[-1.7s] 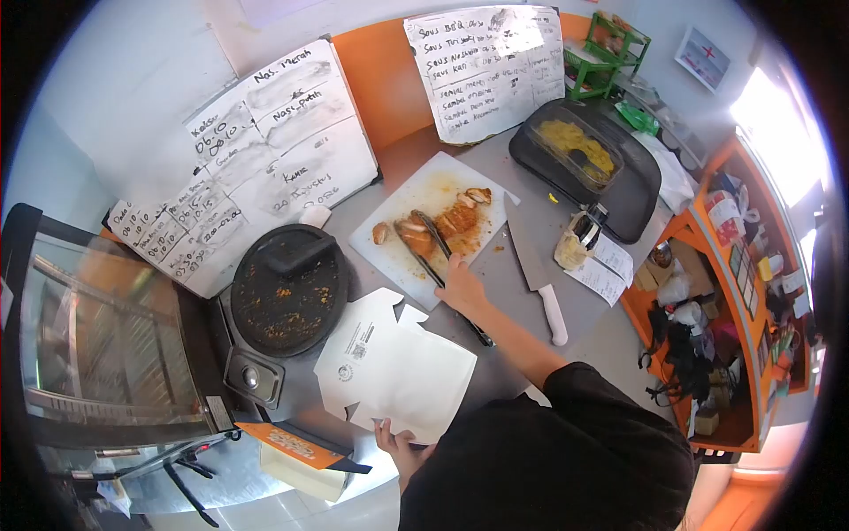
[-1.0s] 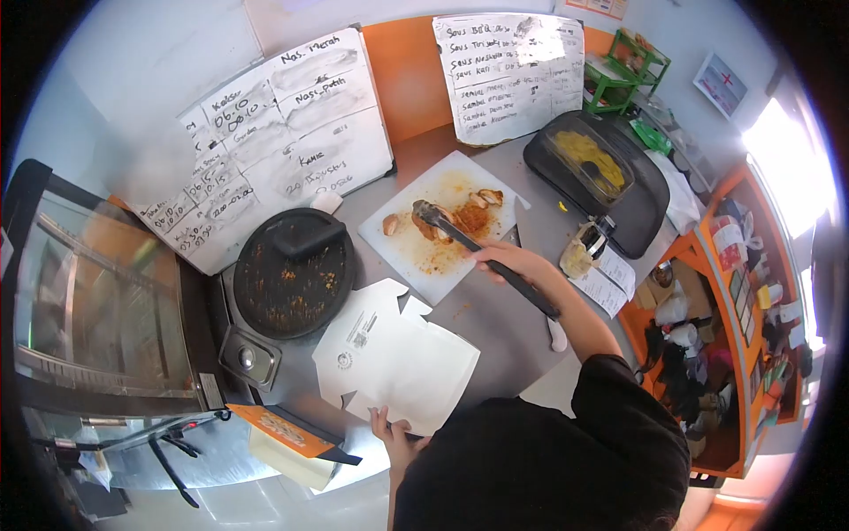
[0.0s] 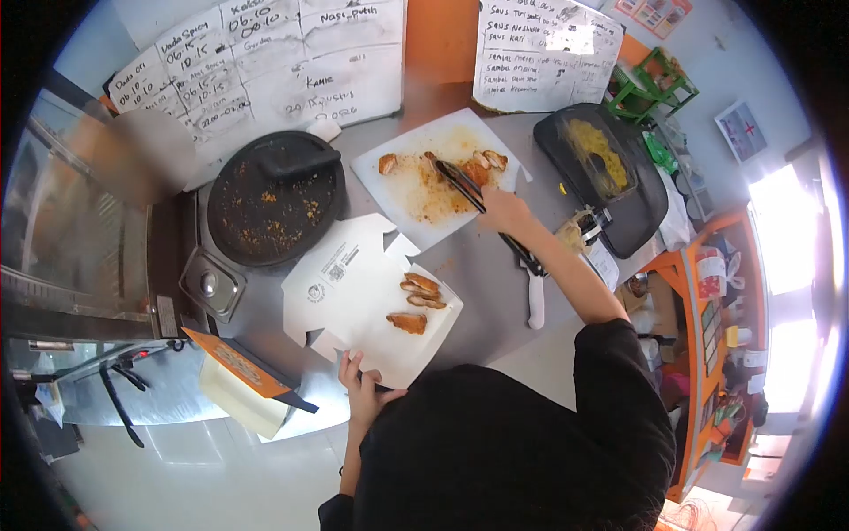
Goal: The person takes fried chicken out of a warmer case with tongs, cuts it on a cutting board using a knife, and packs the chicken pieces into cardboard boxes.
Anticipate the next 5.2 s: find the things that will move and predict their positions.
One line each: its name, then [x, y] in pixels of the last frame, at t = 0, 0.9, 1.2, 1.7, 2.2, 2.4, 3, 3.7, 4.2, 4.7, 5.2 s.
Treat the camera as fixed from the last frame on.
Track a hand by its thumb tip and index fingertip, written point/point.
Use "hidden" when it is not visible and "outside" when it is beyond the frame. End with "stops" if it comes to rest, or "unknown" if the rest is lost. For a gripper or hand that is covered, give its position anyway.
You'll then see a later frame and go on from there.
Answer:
black metal tongs: [486, 212] [519, 273] [496, 246] [500, 218] [428, 203] [423, 205] [452, 211] [450, 199] [460, 199] [457, 199] [483, 234]
fried chicken slice: [443, 169] [427, 234] [411, 210] [424, 192] [391, 146] [383, 154] [412, 176] [412, 176] [410, 178] [409, 177] [418, 199]
left hand: [406, 389]/[376, 378] [408, 347]/[406, 328] [389, 353]/[383, 335] [381, 352]/[374, 333] [376, 354]/[370, 335] [372, 355]/[365, 338] [376, 181]/[372, 178] [383, 168]/[378, 164] [381, 174]/[373, 168] [374, 161]/[370, 155] [346, 172]/[339, 168]
right hand: [479, 218]/[488, 194] [525, 293]/[510, 262] [502, 279]/[496, 229] [501, 233]/[495, 195] [423, 211]/[437, 189] [413, 213]/[432, 184] [457, 228]/[459, 207] [462, 219]/[460, 191] [466, 218]/[462, 183] [466, 214]/[460, 185] [492, 254]/[472, 237]

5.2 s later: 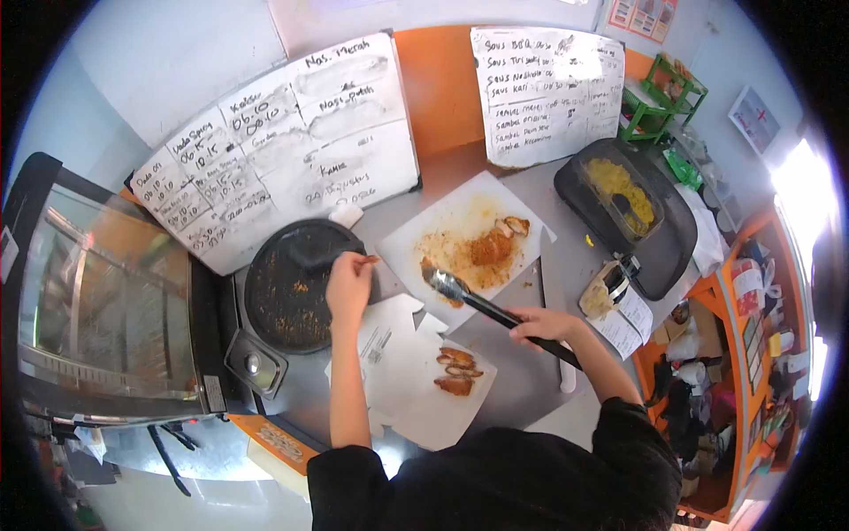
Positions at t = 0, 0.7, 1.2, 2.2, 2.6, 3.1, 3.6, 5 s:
black metal tongs: [504, 317] [531, 348] [525, 302] [529, 274] [526, 288] [530, 297] [530, 300] [508, 318]
cardboard box with orange and blue print: [275, 449] [275, 449] [275, 449] [342, 321] [398, 293] [394, 303] [397, 314] [386, 320]
fried chicken slice: [440, 283] [424, 361] stops
bunch of fried chicken slices: [500, 238] [500, 238] [500, 238] [502, 231] [465, 233] [301, 429] stops
breaded chicken chunk: [487, 250] [487, 250] [487, 250] [487, 250] [487, 250] [483, 254] [486, 259] [424, 297]
left hand: [367, 266]/[360, 262] [328, 404]/[329, 402] [278, 486]/[262, 462] [274, 322]/[270, 300] [350, 268]/[351, 254] [348, 278]/[351, 265] [345, 284]/[348, 266] [348, 294]/[352, 267]
right hand: [512, 338]/[494, 319] [536, 381]/[550, 328] [521, 322]/[549, 276] [524, 282]/[534, 262] [521, 302]/[511, 269] [520, 308]/[534, 276] [524, 317]/[537, 273] [516, 339]/[504, 300]

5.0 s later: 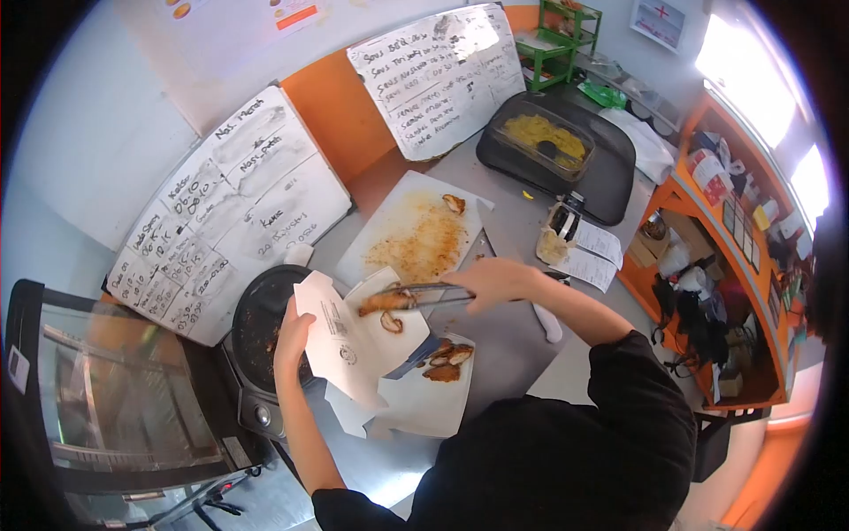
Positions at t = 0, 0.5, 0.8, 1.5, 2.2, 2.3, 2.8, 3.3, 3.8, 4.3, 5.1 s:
black metal tongs: [458, 291] [502, 252] [497, 222] [432, 215] [407, 270] [408, 268] [398, 296] [420, 277] [435, 264] stops
cardboard box with orange and blue print: [361, 335] [359, 346] [343, 417] [321, 476] [319, 484] stops
breaded chicken chunk: [386, 301] [328, 454] stops
fried chicken end piece: [454, 203] [454, 203] [454, 203] [410, 248] [403, 330] [405, 328] [338, 409] [317, 467] stops
left hand: [310, 319]/[308, 295] [307, 343]/[298, 317] [297, 434]/[283, 412] [297, 440]/[274, 431] [400, 331]/[403, 323] [401, 330]/[404, 322] [347, 415]/[348, 415] [321, 478]/[315, 472] [306, 464]/[290, 464] [366, 443]/[354, 426] [373, 429]/[357, 415]
right hand: [472, 306]/[449, 276] [489, 248]/[492, 245] [486, 217]/[496, 210] [424, 243]/[437, 222] [412, 318]/[422, 289] [413, 317]/[423, 287] [417, 290]/[414, 274] [417, 262]/[418, 257] [434, 244]/[434, 239] [417, 303]/[413, 289] [437, 379]/[435, 375]

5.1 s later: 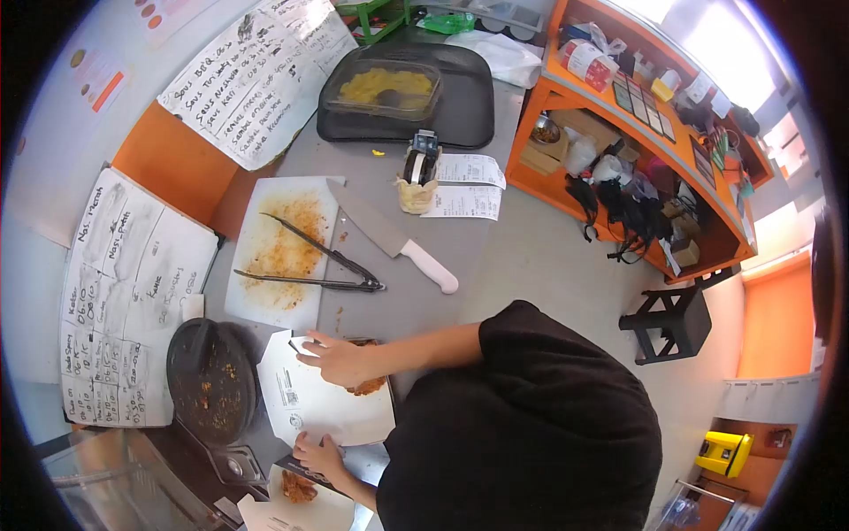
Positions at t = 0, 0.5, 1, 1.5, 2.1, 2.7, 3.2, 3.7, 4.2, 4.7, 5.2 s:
left hand: [321, 443]/[301, 436] [337, 443]/[328, 396] [340, 411]/[313, 393] [317, 521]/[300, 512] outside outside outside outside outside outside unknown
right hand: [344, 378]/[341, 374] [358, 438]/[329, 435] [394, 366]/[375, 364] [364, 409]/[361, 418] outside outside outside outside outside outside outside

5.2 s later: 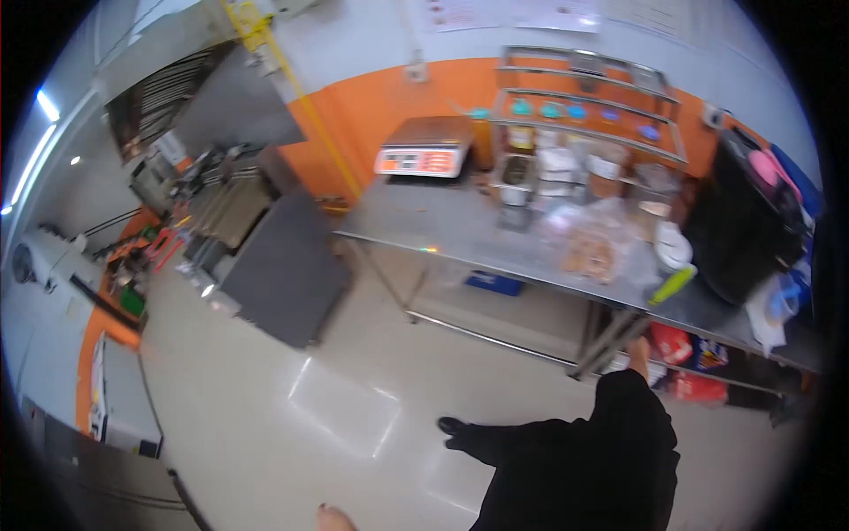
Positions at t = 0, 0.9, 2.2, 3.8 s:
left hand: [329, 509]/[324, 507] [238, 450]/[241, 449] [143, 365]/[144, 364] [137, 275]/[137, 272]
right hand: [629, 337]/[631, 340] [297, 380]/[302, 383] [192, 327]/[194, 329] [133, 273]/[132, 273]

